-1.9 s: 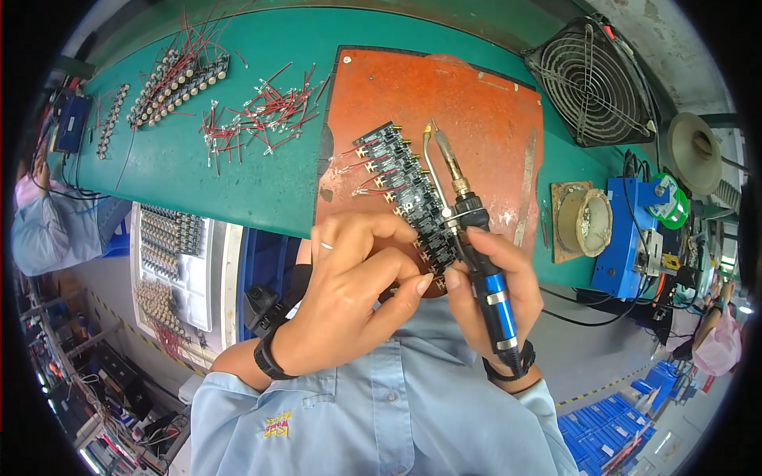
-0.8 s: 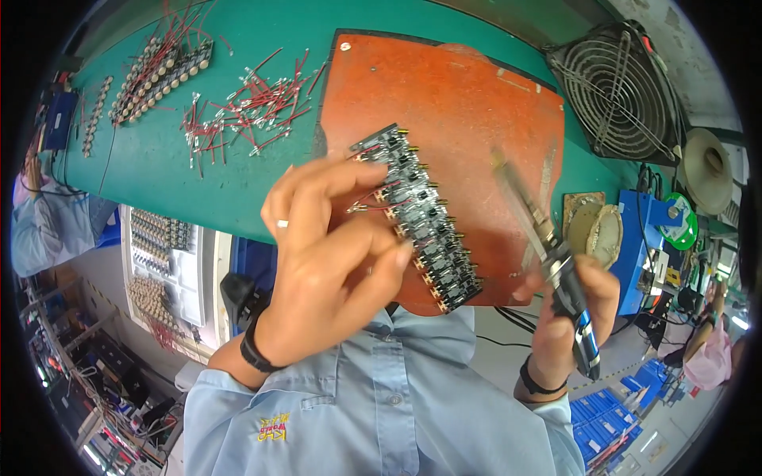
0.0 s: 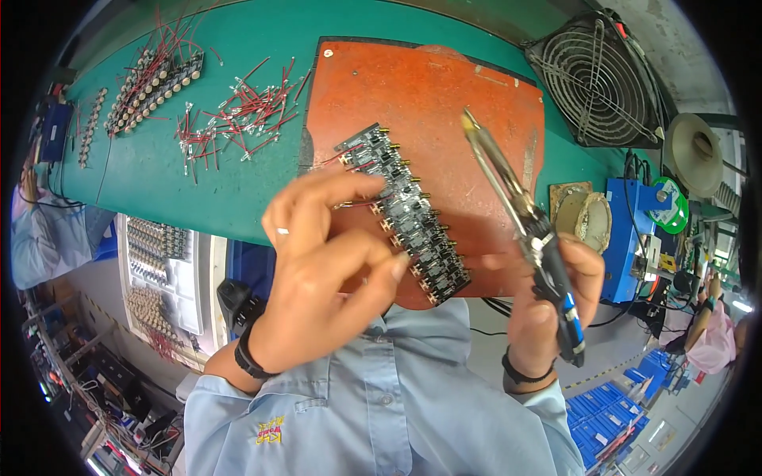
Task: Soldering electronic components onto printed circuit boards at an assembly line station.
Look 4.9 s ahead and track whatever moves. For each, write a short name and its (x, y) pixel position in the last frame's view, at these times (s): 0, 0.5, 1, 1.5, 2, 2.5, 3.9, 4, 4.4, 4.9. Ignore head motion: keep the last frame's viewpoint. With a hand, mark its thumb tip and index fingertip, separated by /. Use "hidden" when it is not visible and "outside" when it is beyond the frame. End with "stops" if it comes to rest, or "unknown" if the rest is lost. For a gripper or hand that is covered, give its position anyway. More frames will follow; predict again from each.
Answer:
blue and black soldering iron: (539, 244) (513, 301) (498, 293) (498, 295) (509, 290) (506, 287) (543, 272) (543, 276) (539, 273) (491, 245)
small LED with red leads: (414, 252) (400, 214) (397, 213) (398, 213) (398, 213) hidden (372, 216) stops
small LED with red leads: hidden hidden hidden hidden hidden hidden hidden hidden (310, 163) (444, 288)
left hand: (391, 267)/(377, 271) (377, 227)/(365, 233) (376, 227)/(365, 232) stops
right hand: (534, 317)/(562, 234) (502, 345)/(535, 294) (489, 339)/(518, 285) (491, 329)/(515, 283) (498, 335)/(531, 277) (495, 330)/(526, 274) (534, 311)/(559, 263) (534, 316)/(559, 266) (529, 327)/(549, 259) (453, 286)/(485, 231)

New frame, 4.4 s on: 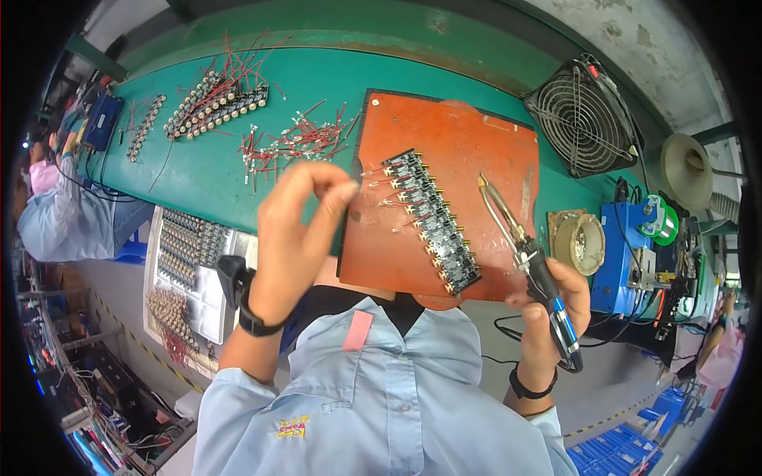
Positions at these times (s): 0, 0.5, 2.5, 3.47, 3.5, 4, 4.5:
blue and black soldering iron: (535, 269) (495, 248) (509, 296) (511, 291) (511, 291) (532, 283) (541, 280)
small LED with red leads: (362, 181) (461, 282) hidden (429, 229) (429, 229) (430, 230) (410, 239)
left hand: (350, 194)/(343, 192) (443, 289)/(438, 282) unknown
right hand: (529, 309)/(544, 262) (466, 283)/(491, 237) (500, 326)/(524, 288) (501, 324)/(526, 282) (500, 324)/(526, 281) (522, 326)/(550, 282) (536, 314)/(554, 277)

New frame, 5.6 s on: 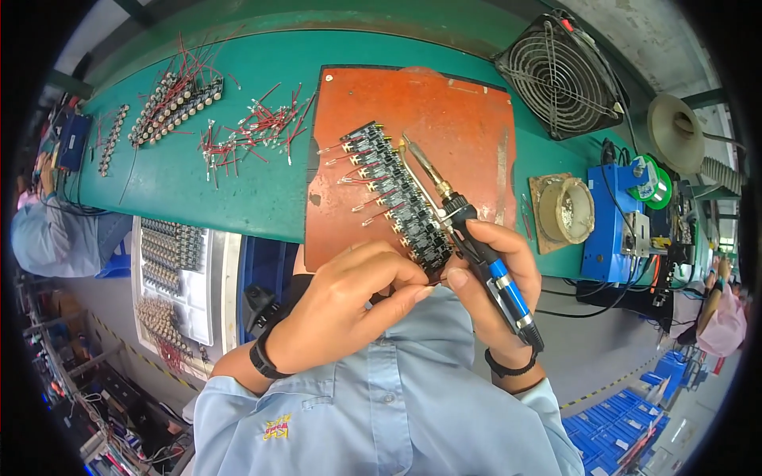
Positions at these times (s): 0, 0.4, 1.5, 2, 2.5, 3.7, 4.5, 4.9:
blue and black soldering iron: (469, 236) (500, 223) (520, 265) (496, 281) (497, 280) (506, 280) (529, 257) (529, 253)
small LED with red leads: (436, 284) (420, 265) (403, 225) (403, 223) hidden (404, 223) (392, 227) (384, 229)
left hand: (419, 291)/(416, 281) (401, 272)/(395, 273) (382, 236)/(376, 237) (378, 236)/(373, 238) unknown
right hand: (451, 275)/(470, 223) (473, 264)/(497, 215) (507, 316)/(537, 261) (491, 319)/(512, 273) (491, 320)/(512, 270) (499, 321)/(519, 267) (530, 299)/(546, 248) (530, 289)/(543, 241)

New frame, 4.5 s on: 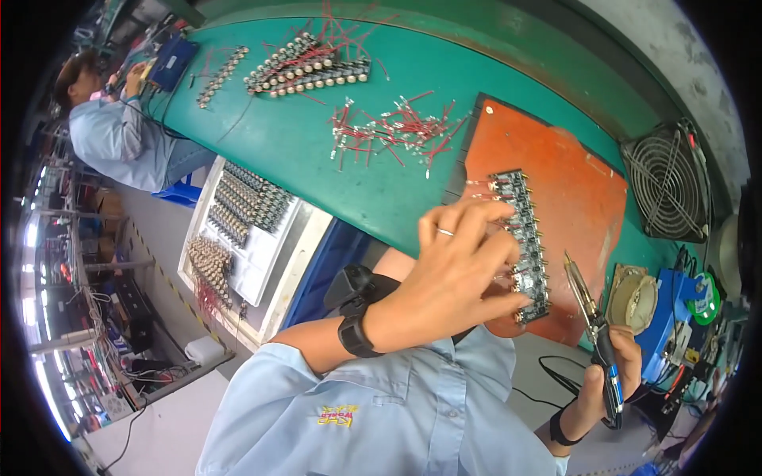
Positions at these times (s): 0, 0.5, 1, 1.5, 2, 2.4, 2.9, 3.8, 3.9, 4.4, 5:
blue and black soldering iron: (600, 337) (600, 333) (597, 330) (571, 306) (586, 303) (566, 302) (568, 306) (589, 315) (603, 327) (575, 362) (570, 359)
small LED with red leads: hidden hidden (460, 229) (536, 338) (527, 318) (532, 327) (532, 327) (525, 316) (524, 290) (522, 284) (522, 284)
left hand: (508, 281)/(503, 256) (394, 164)/(385, 160) (447, 245)/(442, 235) (516, 344)/(521, 330) (507, 317)/(495, 316) (514, 327)/(507, 320) (513, 327)/(503, 324) (503, 317)/(493, 316) (500, 293)/(493, 292) (495, 287)/(489, 286) (495, 286)/(489, 286)
right hand: (589, 373)/(614, 333) (591, 364)/(612, 326) (585, 368)/(607, 320) (542, 334)/(575, 298) (554, 328)/(589, 302) (530, 336)/(568, 303) (540, 328)/(573, 301) (566, 351)/(596, 316) (584, 361)/(610, 325) (561, 389)/(588, 358) (556, 384)/(582, 353)

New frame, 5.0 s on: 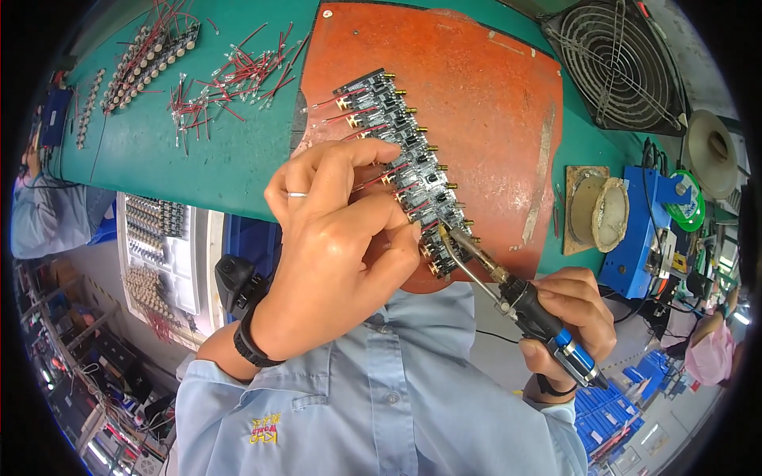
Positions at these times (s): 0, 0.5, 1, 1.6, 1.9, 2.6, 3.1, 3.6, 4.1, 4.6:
blue and black soldering iron: (526, 307) (545, 303) (555, 291) (562, 267) (560, 274) (560, 272) (566, 268) (506, 258) (512, 248) (514, 261)
small LED with red leads: (427, 225) (428, 224) (415, 230) (398, 238) stops
small LED with red leads: hidden hidden hidden hidden hidden hidden (260, 151) (447, 306) (445, 293) (436, 292)
left hand: (393, 233)/(384, 236) (394, 232)/(385, 235) (425, 248)/(396, 228) (189, 132)/(181, 129) (221, 112)/(215, 105) (264, 110)/(254, 105) (260, 173)/(256, 173) (419, 301)/(416, 295) (421, 303)/(409, 299) (414, 297)/(403, 296)
right hand: (514, 343)/(542, 297) (530, 366)/(564, 301) (543, 346)/(569, 282) (557, 317)/(577, 258) (553, 320)/(579, 266) (552, 319)/(574, 260) (559, 317)/(576, 250) (483, 314)/(512, 241) (470, 296)/(502, 250) (480, 323)/(512, 266)

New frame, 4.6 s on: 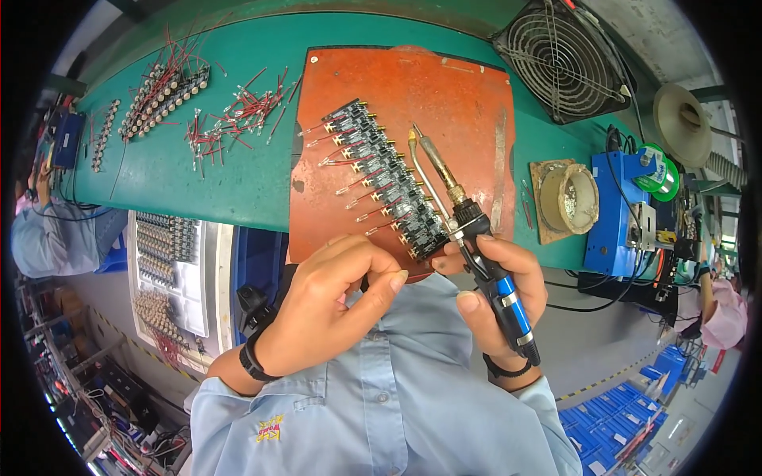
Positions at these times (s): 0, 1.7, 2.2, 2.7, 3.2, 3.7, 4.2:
blue and black soldering iron: (476, 238) (507, 295) (512, 293) (513, 292) (594, 248) (569, 245) (545, 234)
small LED with red leads: (416, 275) (409, 233) (410, 233) (400, 235) (391, 236) stops
left hand: (397, 280)/(387, 281) (386, 247)/(379, 248) (386, 245)/(380, 247) unknown
right hand: (456, 297)/(475, 242) (499, 333)/(523, 285) (502, 336)/(532, 281) (500, 334)/(529, 280) (605, 298)/(599, 266) (579, 291)/(582, 242) (552, 280)/(559, 227)

